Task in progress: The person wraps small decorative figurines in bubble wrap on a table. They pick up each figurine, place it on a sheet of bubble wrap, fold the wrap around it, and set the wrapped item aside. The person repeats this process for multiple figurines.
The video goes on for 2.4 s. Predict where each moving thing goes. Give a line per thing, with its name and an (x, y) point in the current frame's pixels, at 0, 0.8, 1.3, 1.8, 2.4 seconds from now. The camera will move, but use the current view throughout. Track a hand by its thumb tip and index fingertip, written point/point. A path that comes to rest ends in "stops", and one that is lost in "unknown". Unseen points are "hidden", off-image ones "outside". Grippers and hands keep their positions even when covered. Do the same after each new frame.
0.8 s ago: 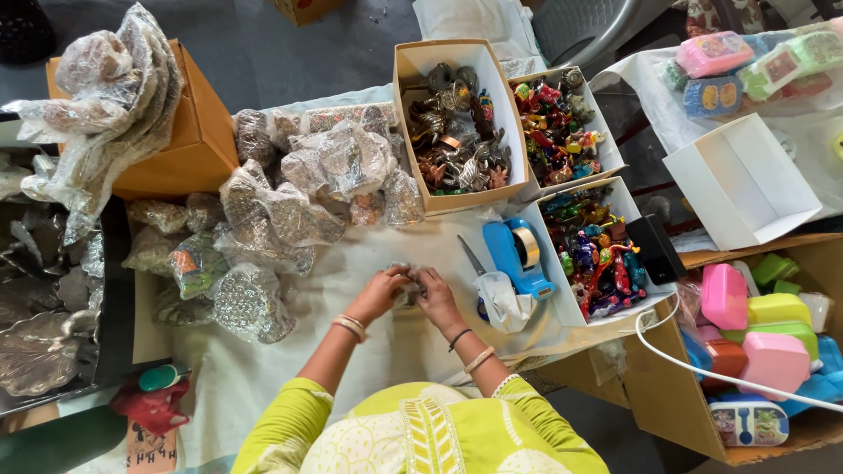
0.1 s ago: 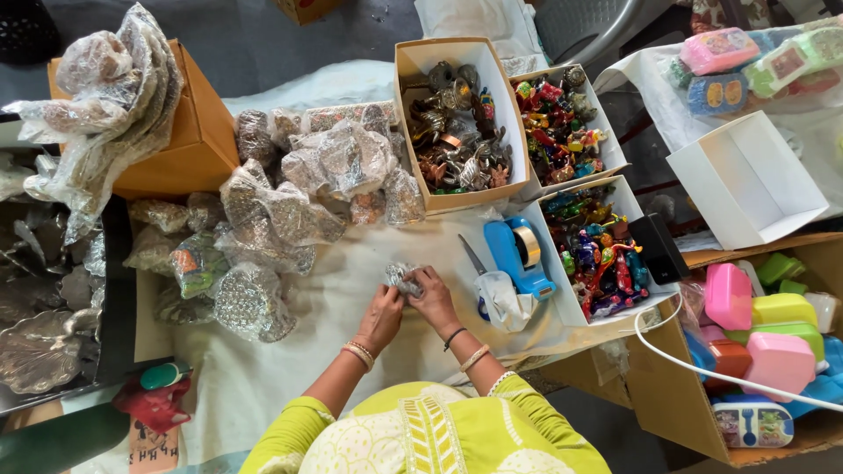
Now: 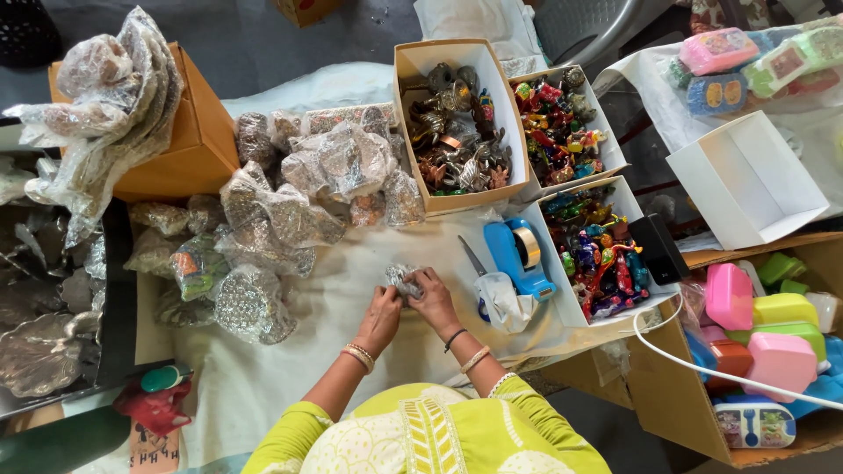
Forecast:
left hand: (394, 309)/(400, 303) (396, 300)/(388, 297) (393, 303)/(386, 290) (394, 303)/(388, 290) (398, 294)/(417, 270)

